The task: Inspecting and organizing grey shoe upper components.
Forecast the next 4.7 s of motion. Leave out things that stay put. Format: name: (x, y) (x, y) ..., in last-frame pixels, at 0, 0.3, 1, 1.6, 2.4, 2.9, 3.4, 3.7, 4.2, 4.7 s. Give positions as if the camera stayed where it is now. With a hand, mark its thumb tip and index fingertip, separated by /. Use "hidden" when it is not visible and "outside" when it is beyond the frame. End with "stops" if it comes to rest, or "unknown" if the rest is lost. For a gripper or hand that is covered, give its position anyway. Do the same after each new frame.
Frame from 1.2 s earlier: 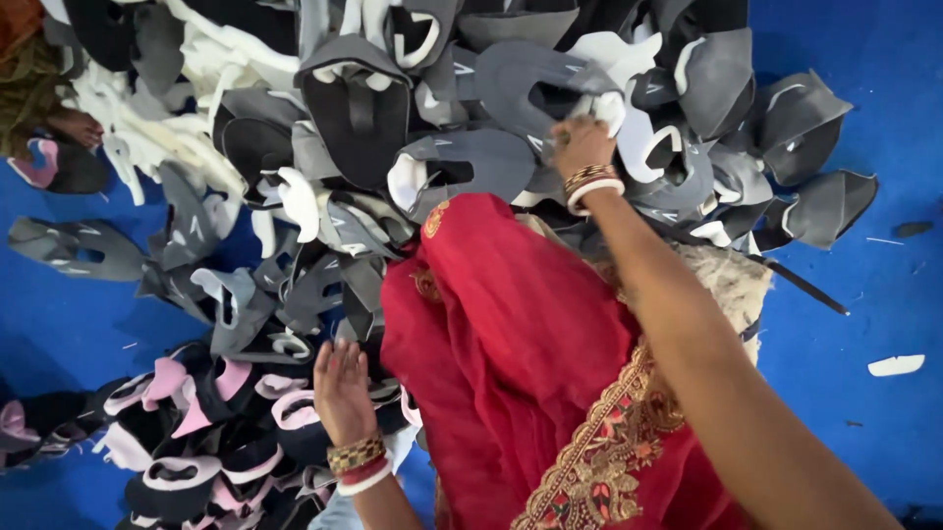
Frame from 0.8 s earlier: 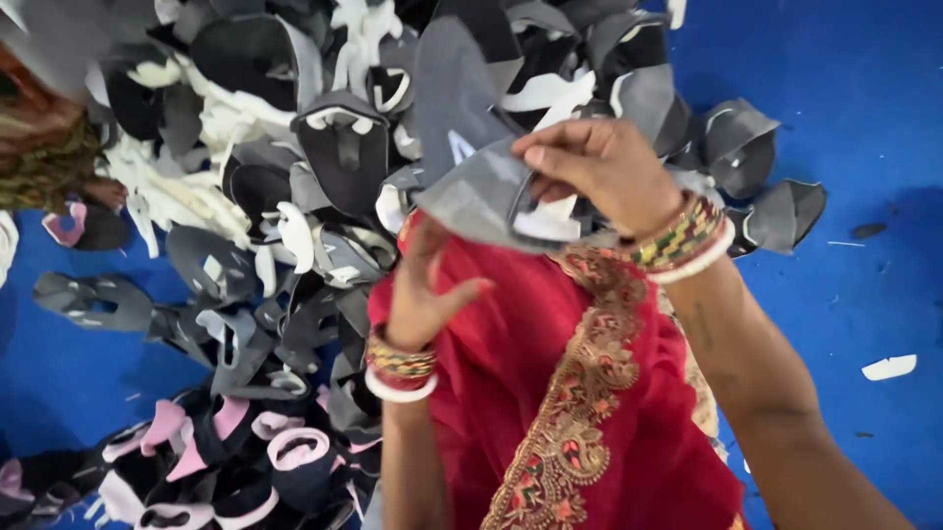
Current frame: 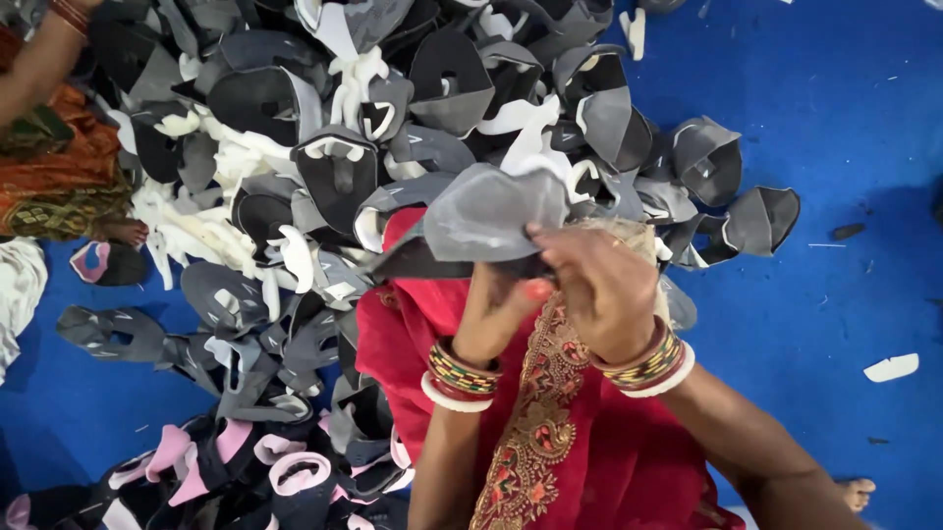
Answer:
grey shoe upper with white logo: (479, 228) (535, 205) (603, 210) (617, 208) (625, 203) (665, 214) (643, 222) (646, 226) (629, 222) (595, 236)
left hand: (520, 282)/(525, 224) (530, 245)/(532, 223) (606, 208)/(610, 206) (644, 215)/(645, 206) (648, 267)/(633, 216) (652, 242)/(656, 212) (632, 222)/(625, 207) (636, 229)/(629, 208) (613, 286)/(616, 286) (641, 278)/(639, 258)
right hand: (549, 252)/(544, 236) (659, 137)/(632, 155) (676, 158)/(683, 185) (680, 146)/(682, 170) (689, 220)/(681, 228) (660, 230)/(686, 182) (676, 197)/(677, 190) (671, 201)/(668, 198) (712, 250)/(694, 240) (659, 272)/(662, 245)

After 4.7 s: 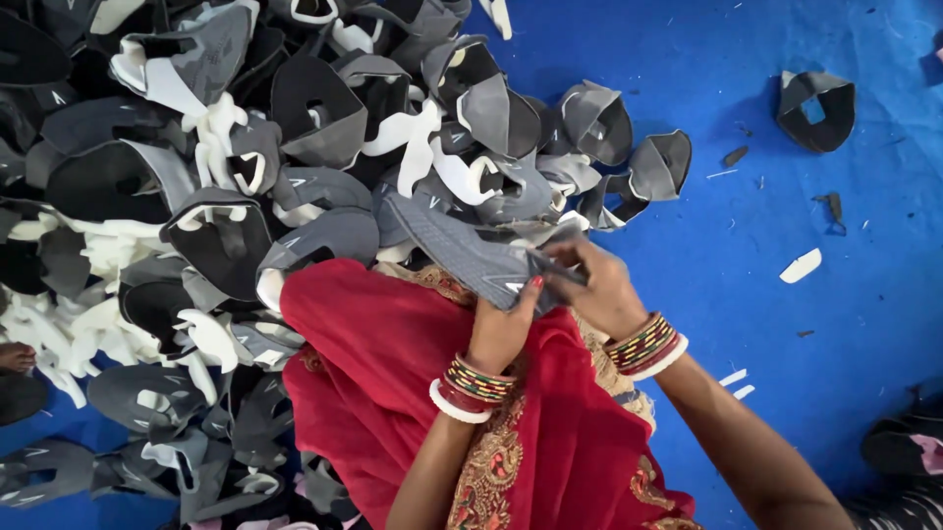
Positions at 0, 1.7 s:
left hand: (540, 286)/(534, 264) (319, 298)/(335, 275)
right hand: (553, 277)/(548, 249) outside

